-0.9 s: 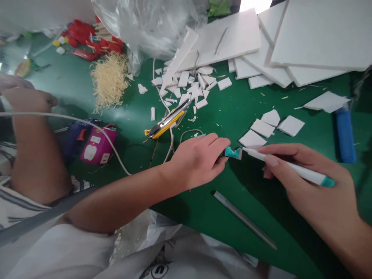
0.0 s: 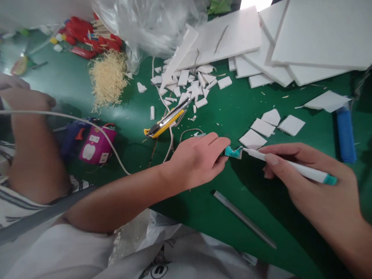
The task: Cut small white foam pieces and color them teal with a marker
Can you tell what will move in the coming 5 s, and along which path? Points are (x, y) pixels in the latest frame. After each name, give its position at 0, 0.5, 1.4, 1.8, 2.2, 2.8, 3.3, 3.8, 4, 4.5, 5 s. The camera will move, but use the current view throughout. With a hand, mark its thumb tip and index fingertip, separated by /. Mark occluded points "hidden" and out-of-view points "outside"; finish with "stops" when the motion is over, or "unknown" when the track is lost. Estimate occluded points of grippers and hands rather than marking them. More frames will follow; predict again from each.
white marker with teal end: (291, 166) (294, 173) (297, 177) (294, 170) (293, 167) (295, 170) (297, 173) (292, 166) (297, 170) stops
left hand: (222, 154)/(226, 148) (221, 154)/(225, 148) (222, 154)/(226, 148) (222, 154)/(226, 148) (222, 155)/(226, 148) (222, 155)/(226, 148) (222, 154)/(226, 148) (222, 154)/(226, 148) (223, 154)/(226, 148) (222, 154)/(226, 147) (235, 163)/(223, 147)
right hand: (266, 157)/(261, 159) (265, 156)/(263, 163) (265, 158)/(263, 167) (267, 155)/(264, 162) (269, 154)/(265, 159) (268, 153)/(264, 160) (268, 155)/(265, 164) (266, 152)/(263, 155) (268, 152)/(265, 159) (272, 156)/(267, 166) (270, 154)/(264, 157)

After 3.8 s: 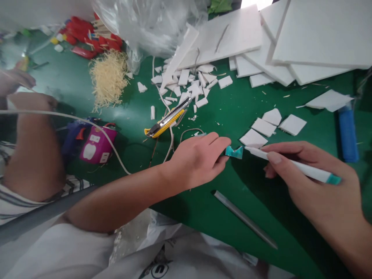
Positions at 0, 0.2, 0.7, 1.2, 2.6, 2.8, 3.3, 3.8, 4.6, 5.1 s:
white marker with teal end: (294, 166) (298, 170) (300, 171) (299, 170) (289, 172) (290, 175) (287, 171) (288, 173) (286, 170) (288, 174)
left hand: (223, 154)/(226, 147) (223, 154)/(226, 147) (223, 154)/(226, 147) (236, 163)/(224, 147) (224, 156)/(229, 145) stops
right hand: (267, 152)/(264, 154) (269, 152)/(265, 159) (273, 156)/(268, 166) (271, 154)/(265, 156) (262, 158)/(259, 164) (261, 159)/(259, 165) (260, 159)/(258, 163) (260, 159)/(259, 166) (258, 159)/(257, 163) (260, 159)/(259, 166)

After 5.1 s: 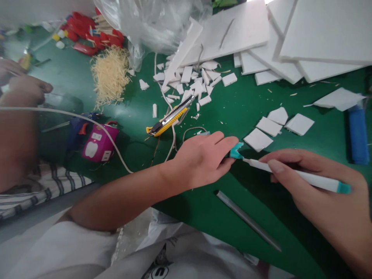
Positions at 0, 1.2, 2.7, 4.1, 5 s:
white marker with teal end: (298, 176) (295, 178) (319, 173) (305, 179) (300, 182)
small teal notched foam piece: (236, 152) (236, 150) (243, 155) (239, 156) (239, 155)
left hand: (230, 157)/(234, 144) (228, 156)/(233, 145) (224, 156)/(247, 144) (231, 162)/(235, 149) (231, 161)/(235, 149)
right hand: (267, 160)/(265, 167) (264, 162)/(264, 168) (286, 155)/(281, 158) (270, 161)/(267, 167) (266, 164)/(266, 172)

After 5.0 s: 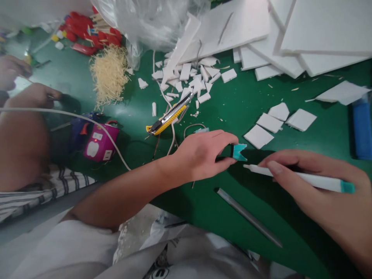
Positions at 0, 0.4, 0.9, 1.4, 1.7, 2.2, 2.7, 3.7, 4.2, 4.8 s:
white marker with teal end: (300, 178) (299, 177) (298, 175) (296, 171) (299, 168) (296, 169) (298, 171) (294, 172) (291, 173) (290, 172)
left hand: (230, 158)/(235, 146) (232, 157)/(234, 146) (232, 158)/(234, 146) (232, 158)/(233, 147) (230, 159)/(233, 148) (225, 159)/(233, 147) (228, 159)/(234, 145) (223, 150)/(233, 145) (225, 160)/(237, 145) (224, 158)/(233, 148)
right hand: (265, 160)/(266, 168) (266, 159)/(265, 165) (266, 160)/(265, 166) (265, 158)/(266, 164) (267, 153)/(264, 157) (266, 155)/(262, 158) (269, 157)/(265, 160) (265, 158)/(262, 161) (261, 161)/(258, 163) (261, 159)/(258, 163)

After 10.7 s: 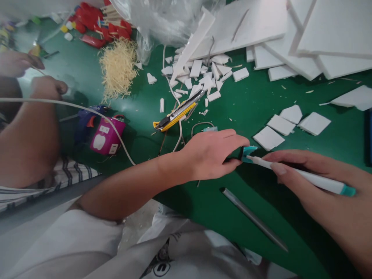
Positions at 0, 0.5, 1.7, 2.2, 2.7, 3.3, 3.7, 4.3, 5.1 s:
white marker with teal end: (302, 175) (305, 178) (317, 174) (318, 174) (314, 172) (311, 169) (310, 172) (313, 180) (314, 173)
left hand: (234, 158)/(242, 149) (234, 158)/(243, 149) (247, 168)/(234, 149) (235, 157)/(243, 140) (238, 158)/(245, 140) (239, 157)/(242, 145) (239, 157)/(241, 145) (240, 158)/(242, 144) (231, 153)/(243, 142)
right hand: (271, 163)/(270, 165) (272, 162)/(273, 167) (283, 157)/(279, 160) (284, 158)/(279, 161) (278, 159)/(274, 160) (280, 157)/(278, 154) (278, 160)/(274, 162) (277, 163)/(275, 168) (283, 158)/(279, 163)

